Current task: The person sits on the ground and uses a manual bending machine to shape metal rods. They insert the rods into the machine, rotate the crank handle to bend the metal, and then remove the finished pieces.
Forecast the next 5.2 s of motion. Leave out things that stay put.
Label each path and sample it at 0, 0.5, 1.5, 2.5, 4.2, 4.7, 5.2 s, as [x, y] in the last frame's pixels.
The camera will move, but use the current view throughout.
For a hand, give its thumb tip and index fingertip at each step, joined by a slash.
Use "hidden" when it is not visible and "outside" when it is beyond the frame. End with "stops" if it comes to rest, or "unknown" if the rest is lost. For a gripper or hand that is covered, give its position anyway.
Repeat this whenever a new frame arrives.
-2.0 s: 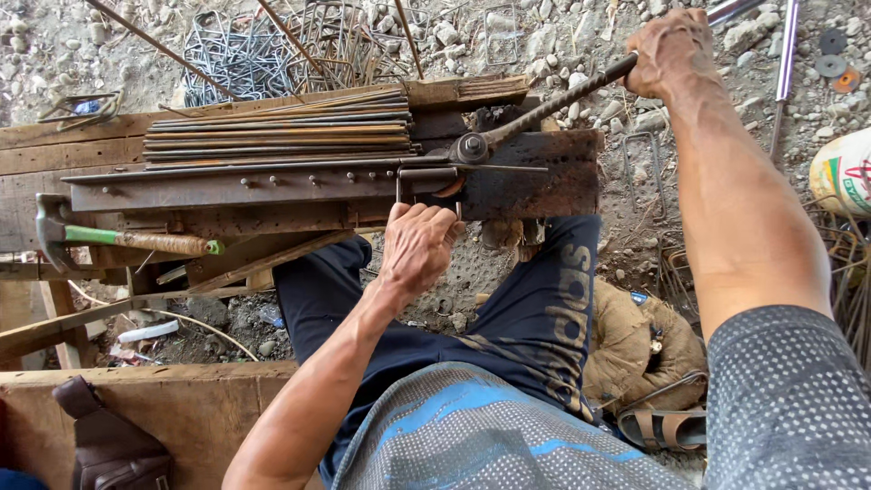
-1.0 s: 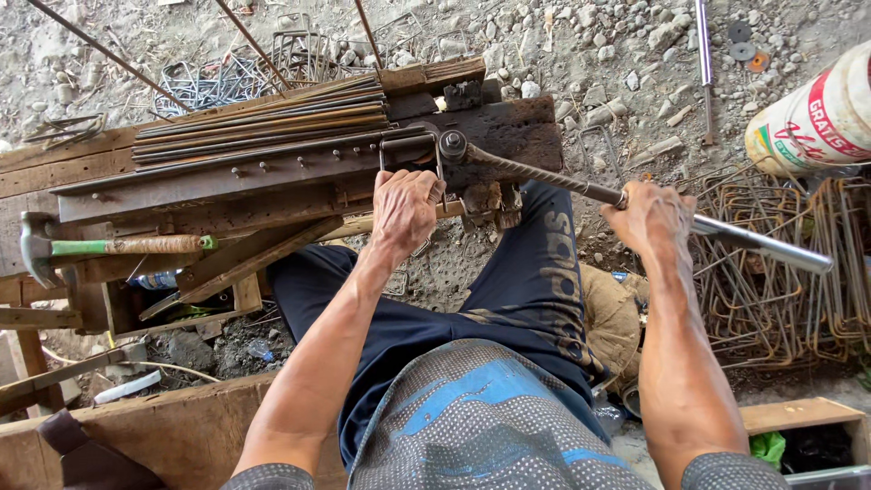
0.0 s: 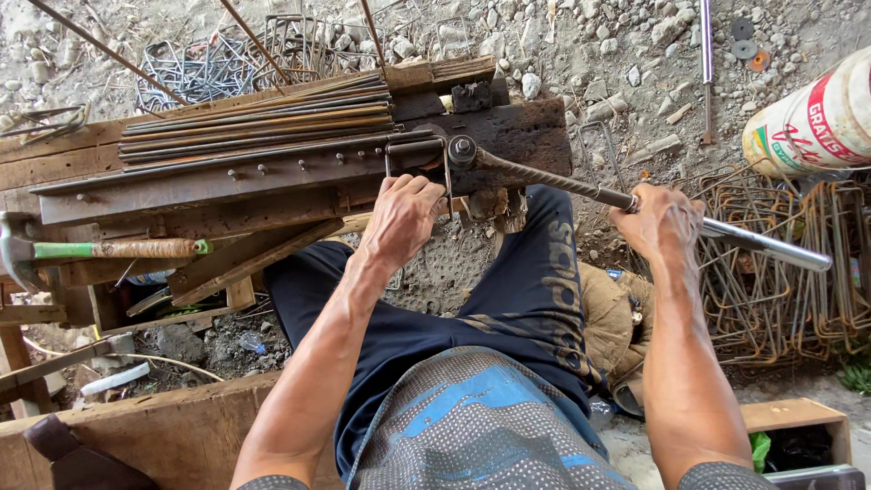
long steel bender handle: [634, 204] [631, 225] [641, 196] [639, 193] [573, 39] [575, 34] [595, 38]
thin steel rod (square stirrup): [418, 171] [419, 174] [421, 164] [411, 127] [419, 170] stops
left hand: [446, 202]/[442, 198] [442, 203]/[441, 202] [454, 196]/[424, 137] [372, 122]/[390, 131] [453, 201]/[448, 166] stops
right hand: [616, 206]/[632, 212] [617, 229]/[628, 233] [623, 193]/[637, 205] [621, 188]/[636, 201] [563, 58]/[566, 51] [562, 54]/[584, 50] [589, 33]/[603, 38]

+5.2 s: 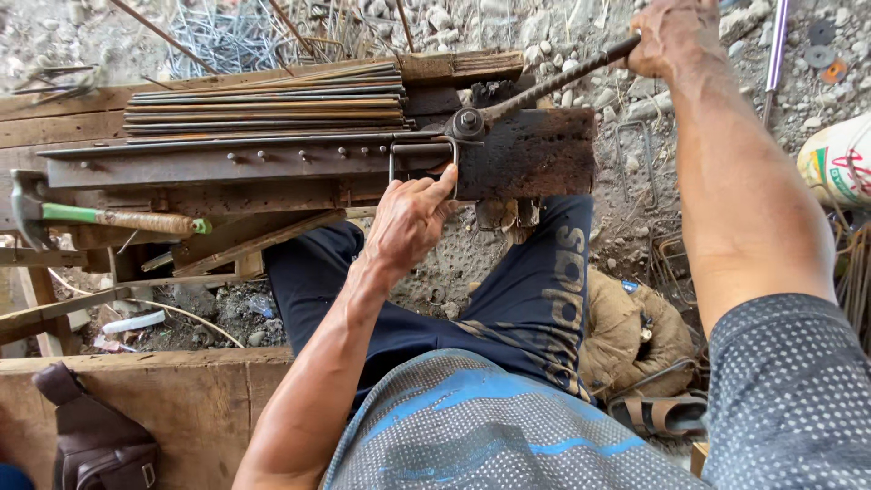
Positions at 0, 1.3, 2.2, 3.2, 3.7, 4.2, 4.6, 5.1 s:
long steel bender handle: [642, 39] [675, 196] [584, 339] [662, 238] [661, 238] [661, 236] [667, 217] [656, 245]
thin steel rod (square stirrup): [423, 170] [427, 169] [429, 169] [419, 143] [426, 130] [426, 158] [428, 173] [428, 178]
left hand: [454, 205]/[456, 169] [464, 198]/[469, 168] [464, 194]/[465, 174] [364, 119]/[367, 116] [394, 116]/[396, 106] [396, 165]/[400, 160] [403, 207]/[405, 199] [406, 209]/[408, 204]
right hand: [637, 33]/[652, 41] [653, 203]/[672, 209] [566, 335]/[585, 354] [635, 230]/[661, 253] [636, 228]/[658, 251] [636, 228]/[655, 243] [636, 213]/[667, 230] [634, 235]/[660, 256]

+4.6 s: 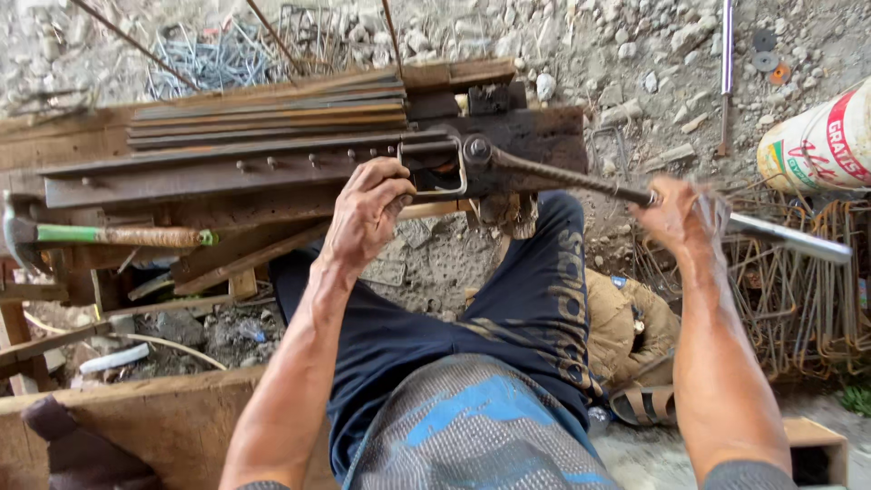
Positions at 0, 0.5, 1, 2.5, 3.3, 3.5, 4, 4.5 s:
long steel bender handle: [653, 200] [645, 227] [645, 228] [646, 223] [652, 223] [648, 219] stops
thin steel rod (square stirrup): [431, 166] [432, 170] [429, 162] [256, 109] [49, 110] stops
left hand: [411, 198]/[413, 190] [413, 200]/[414, 196] [455, 202]/[451, 197] [237, 138]/[220, 120] [64, 149]/[42, 137] [168, 188]/[176, 191] [297, 217]/[299, 209] [286, 130]/[264, 102]
right hand: [624, 198]/[655, 213] [625, 220]/[650, 237] [627, 236]/[643, 244] [623, 215]/[644, 231] [622, 217]/[642, 230] [623, 211]/[641, 230] [621, 223]/[642, 241] [612, 218]/[642, 232]

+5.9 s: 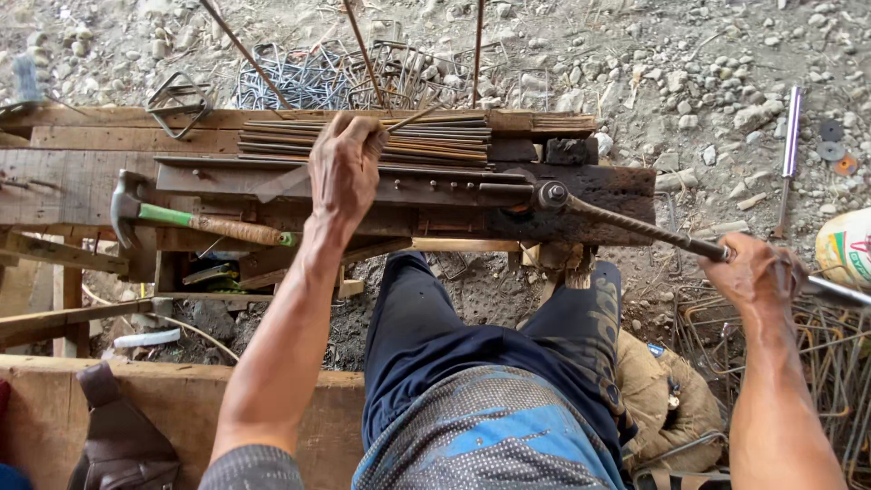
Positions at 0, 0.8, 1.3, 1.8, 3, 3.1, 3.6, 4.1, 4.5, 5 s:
long steel bender handle: [725, 253] [731, 222] [731, 224] [695, 99] stops
thin rusty steel rod: [365, 140] [471, 196] [470, 202] [543, 151] [542, 189] [539, 191] [533, 181] [534, 183] [533, 184] [545, 180]
left hand: [390, 135]/[385, 134] [466, 171]/[473, 172] [474, 185]/[480, 181] [546, 203]/[553, 191] [460, 174]/[465, 169] [455, 177]/[457, 173] [456, 185]/[460, 178] [461, 195]/[472, 179] stops
right hand: [699, 244]/[718, 263] [699, 215]/[726, 237] [699, 213]/[728, 235] [549, 265]/[533, 251] [654, 217]/[649, 216] [639, 210]/[636, 207] [630, 188]/[625, 190] [630, 187]/[639, 207] [629, 192]/[642, 213] [651, 193]/[673, 211]

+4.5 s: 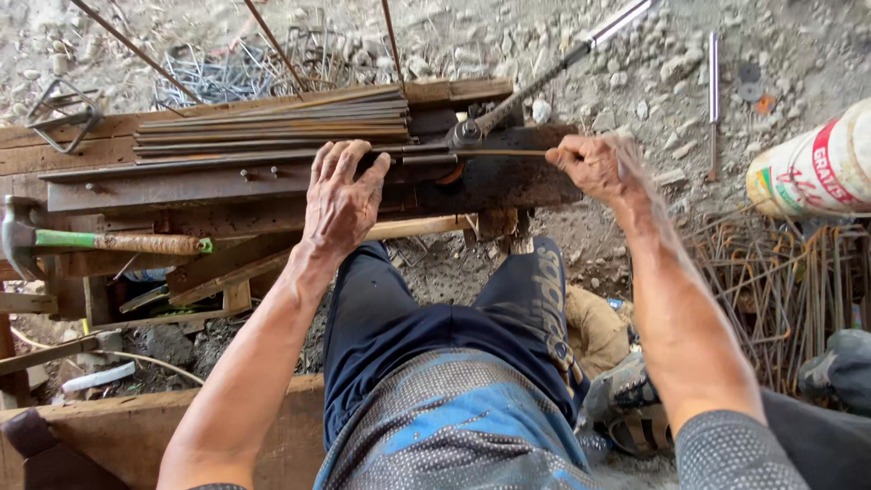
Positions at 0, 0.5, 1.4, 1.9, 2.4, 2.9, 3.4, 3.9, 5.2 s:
thin rusty steel rod: [452, 152] [465, 146] [461, 152] [463, 154] [458, 152] [409, 156] [451, 149] [387, 156] [350, 155]
left hand: [379, 172]/[387, 155] [382, 174]/[387, 159] [382, 172]/[388, 157] [382, 173]/[388, 156] [382, 175]/[389, 158] [374, 168]/[377, 143] [362, 164]/[363, 143] [360, 163]/[361, 147] [332, 159]/[330, 148]
right hand: [548, 149]/[565, 168] [569, 147]/[593, 162] [571, 154]/[591, 172] [568, 149]/[588, 164] [569, 158]/[586, 174] [508, 149]/[525, 161] [566, 153]/[568, 147] [492, 153]/[494, 148] [501, 132]/[497, 129]

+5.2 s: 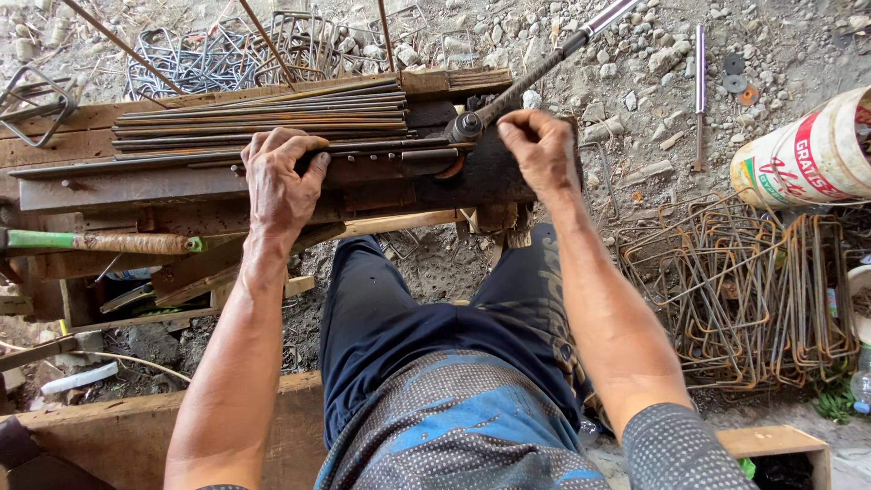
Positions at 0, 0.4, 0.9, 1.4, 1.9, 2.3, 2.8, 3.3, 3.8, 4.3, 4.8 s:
long steel bender handle: [585, 34] [577, 37] [609, 47] [614, 49] [654, 160] [645, 266] [661, 208] [652, 113] stops
thin rusty steel rod: [347, 151] [350, 150] [348, 157] [343, 155] [338, 157] [336, 153] [329, 152] [359, 135] [512, 118] [582, 135] [491, 153]
left hand: [328, 155]/[327, 144] [329, 155]/[327, 141] [332, 155]/[332, 143] [326, 159]/[327, 147] [325, 157]/[325, 144] [327, 158]/[325, 146] [318, 156]/[316, 159] [316, 154]/[313, 160] [534, 198]/[537, 181] [439, 219]/[447, 203] [358, 169]/[363, 158]
right hand: [502, 127]/[498, 123] [566, 89]/[541, 60] [602, 58]/[608, 49] [610, 75]/[626, 62] [630, 160]/[667, 176] [621, 261]/[653, 279] [638, 248]/[672, 211] [593, 266]/[600, 248] [540, 239]/[532, 217] [611, 227]/[602, 219] [569, 157]/[569, 162]

